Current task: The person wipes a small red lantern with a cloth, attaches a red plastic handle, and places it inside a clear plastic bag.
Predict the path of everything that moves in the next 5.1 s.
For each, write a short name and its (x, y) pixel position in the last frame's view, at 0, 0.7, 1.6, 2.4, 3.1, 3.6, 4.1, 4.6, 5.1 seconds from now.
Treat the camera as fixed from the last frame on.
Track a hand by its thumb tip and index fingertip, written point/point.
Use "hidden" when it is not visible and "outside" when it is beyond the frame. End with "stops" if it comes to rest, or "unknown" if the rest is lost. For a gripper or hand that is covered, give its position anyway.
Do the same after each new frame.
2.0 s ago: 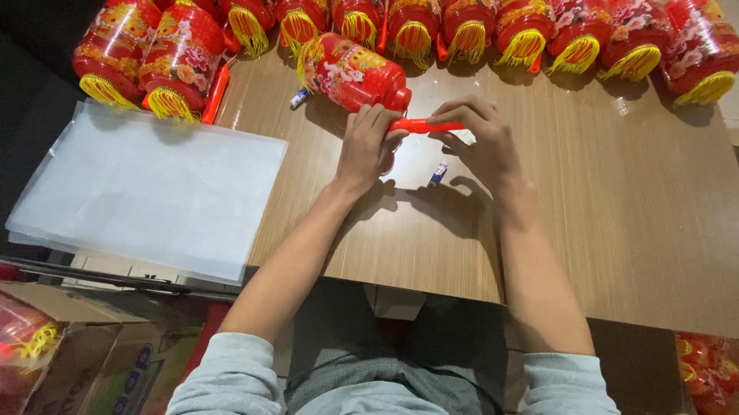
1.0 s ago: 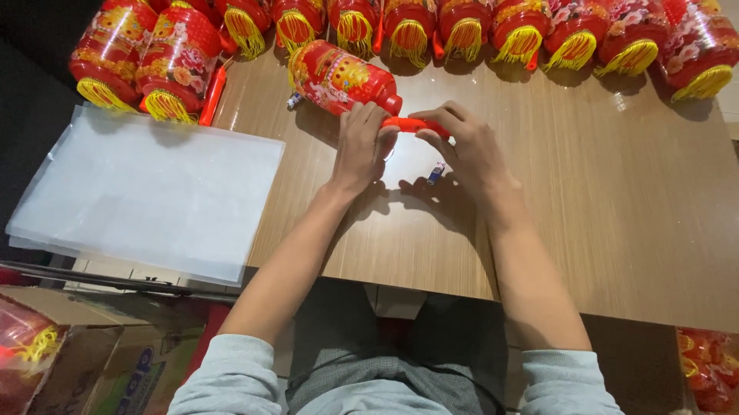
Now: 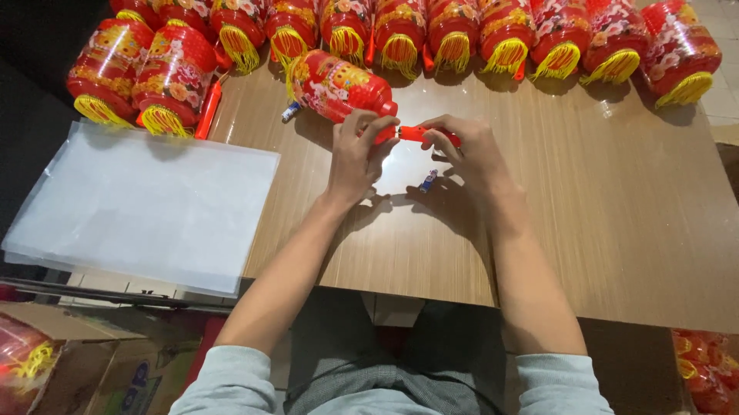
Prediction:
red plastic handle tube: (427, 136) (421, 133) (420, 139) (422, 139) (442, 125) (437, 124) (424, 135) (433, 137) (435, 138)
left hand: (399, 138)/(398, 118) (391, 134)/(395, 123) (394, 139)/(394, 132) (398, 141)/(397, 134) (380, 133)/(384, 127) (387, 131)/(388, 123) (400, 141)/(392, 125) (404, 146)/(401, 129) (404, 151)/(397, 132)
right hand: (422, 134)/(416, 131) (419, 128)/(414, 128) (423, 129)/(417, 140) (422, 129)/(417, 129) (433, 129)/(437, 115) (409, 140)/(415, 115) (400, 135)/(403, 128) (404, 140)/(408, 135) (404, 145)/(408, 140)

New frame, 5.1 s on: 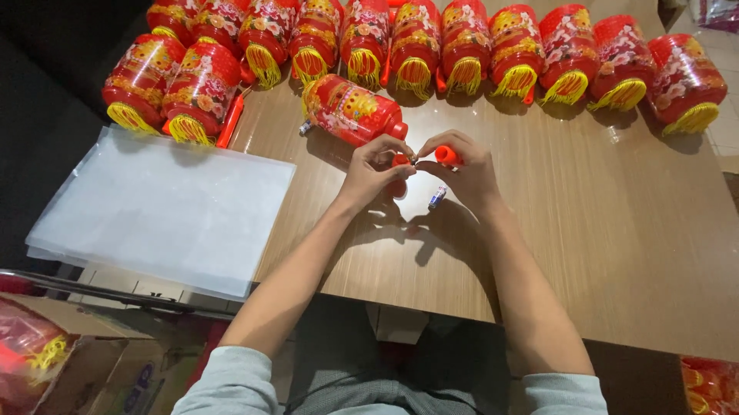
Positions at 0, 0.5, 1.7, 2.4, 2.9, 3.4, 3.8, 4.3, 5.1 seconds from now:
red plastic handle tube: (448, 157) (443, 161) (430, 153) (399, 152) (403, 154) (404, 157) (394, 138) stops
small red handle cap with metal contact: (402, 161) (397, 157) (400, 169) (386, 199) (386, 199) (386, 199) (386, 199) hidden hidden
blue and white battery: (438, 197) (438, 197) (438, 197) (435, 198) (449, 143) (441, 146) hidden hidden hidden
blue and white battery: (306, 127) (306, 127) (306, 127) (306, 127) (306, 127) (306, 127) (306, 127) (332, 119) (397, 98)
left hand: (417, 168)/(411, 150) (415, 160)/(407, 145) (429, 171)/(421, 147) (406, 146)/(405, 158) (413, 154)/(411, 148) (414, 159)/(413, 146) (393, 142)/(407, 148) stops
right hand: (417, 162)/(421, 157) (417, 161)/(420, 155) (425, 147)/(432, 130) (431, 200)/(431, 192) (452, 140)/(452, 124) (431, 150)/(435, 130) (416, 138)/(426, 115) (307, 134)/(292, 123) (404, 86)/(406, 78)

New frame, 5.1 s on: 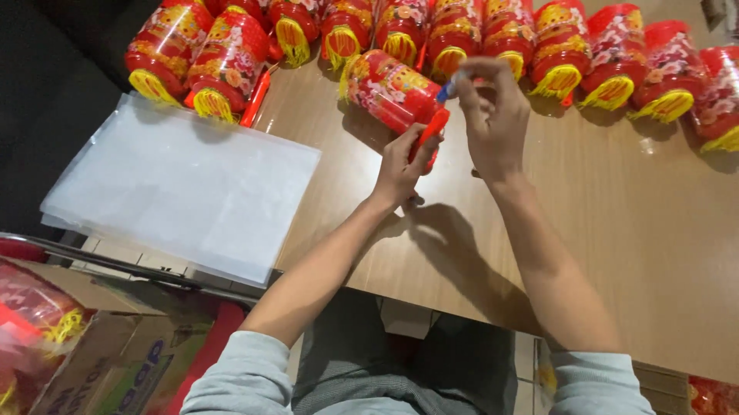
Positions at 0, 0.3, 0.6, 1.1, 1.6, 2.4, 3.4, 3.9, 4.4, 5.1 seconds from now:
red plastic handle tube: (430, 133) (435, 141) (456, 143) (500, 160) (503, 157) (485, 171) (478, 172) (480, 173) (475, 173) (481, 175)
small red handle cap with metal contact: hidden hidden hidden (407, 188) (437, 150) (447, 164) (448, 175) (446, 160) stops
blue and white battery: (449, 88) (464, 119) (470, 131) hidden hidden hidden hidden hidden hidden hidden
round red lantern lid: (427, 161) (427, 161) (427, 161) (427, 161) (426, 180) (431, 183) (428, 179) (427, 176) (434, 163) (443, 144)
left hand: (434, 135)/(441, 142) (446, 145)/(447, 144) (452, 154)/(454, 163) (396, 192)/(414, 181) (439, 157)/(451, 140) (449, 167)/(460, 164) (459, 176)/(464, 175) (451, 157)/(457, 161) (449, 163)/(452, 153) (453, 171)/(460, 155)
right hand: (461, 76)/(461, 67) (473, 115)/(477, 101) (446, 145)/(462, 109) (529, 134)/(498, 136) (512, 139)/(510, 134) (461, 169)/(485, 155) (452, 183)/(472, 157) (459, 176)/(467, 161) (462, 178)/(461, 170) (459, 176)/(468, 164)

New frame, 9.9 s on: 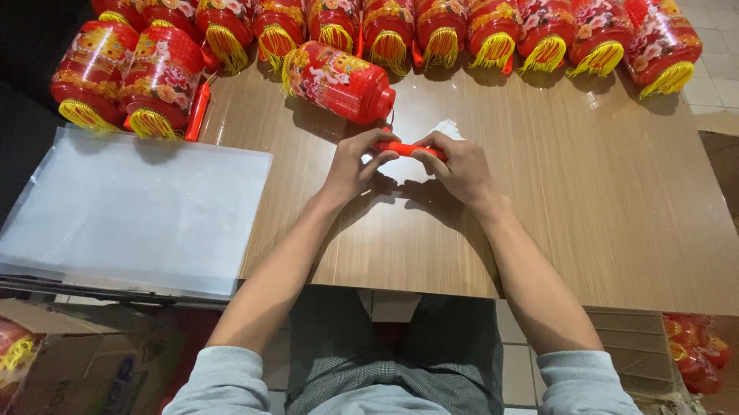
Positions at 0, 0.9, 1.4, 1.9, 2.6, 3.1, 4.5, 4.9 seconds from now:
red lantern with yellow tassel: (339, 83) (339, 83) (339, 83) (339, 83) (339, 83) (350, 87) (372, 139) (373, 110)
red plastic handle tube: (420, 152) (425, 152) (422, 153) (422, 157) (420, 147) (432, 141) (461, 114) (471, 114)
small red handle cap with metal contact: (389, 146) (391, 148) (387, 148) (389, 153) (388, 146) (414, 132) (464, 88) (476, 87)
round red lantern lid: hidden hidden hidden (385, 135) (385, 130) (386, 126) (412, 66) (443, 73)
left hand: (401, 152)/(400, 139) (401, 152)/(399, 140) (403, 154)/(400, 140) (404, 162)/(403, 147) (397, 153)/(395, 122) (358, 127)/(348, 75) (342, 123)/(370, 91) (398, 144)/(357, 82)
right hand: (413, 151)/(417, 150) (413, 159)/(422, 144) (411, 155)/(420, 145) (413, 155)/(417, 162) (418, 156)/(418, 131) (436, 146)/(419, 133) (477, 116)/(450, 119) (481, 111)/(466, 110)

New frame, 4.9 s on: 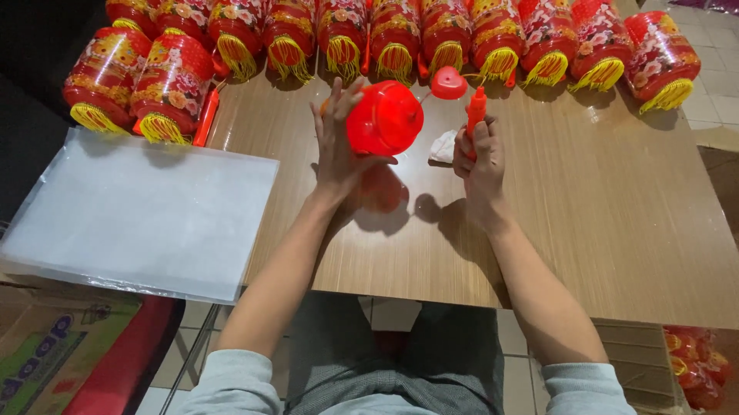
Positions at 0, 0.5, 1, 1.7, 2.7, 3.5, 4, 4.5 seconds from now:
red lantern with yellow tassel: (379, 119) (350, 95) (357, 84) stops
red plastic handle tube: (475, 124) (431, 157) (428, 164) (421, 161) (424, 146) (379, 147) (412, 138) (453, 140)
small red handle cap with metal contact: (479, 98) (406, 142) (403, 162) (395, 156) (391, 184) stops
blue and white battery: hidden hidden hidden hidden hidden hidden (430, 178) (432, 196)
round red lantern lid: (448, 84) (403, 109) (390, 140) (384, 141) (389, 147) stops
left hand: (402, 152)/(364, 91) (408, 159)/(417, 126) (411, 170)/(399, 157) (404, 160)/(391, 152) (411, 160)/(406, 128) (367, 129)/(363, 116) (400, 147)/(383, 148) (398, 170)/(406, 141)
right hand: (484, 121)/(469, 120) (414, 165)/(416, 142) (416, 168)/(413, 153) (412, 165)/(412, 155) (446, 140)/(453, 132) (427, 155)/(435, 145) (413, 188)/(412, 163) (455, 128)/(446, 120)

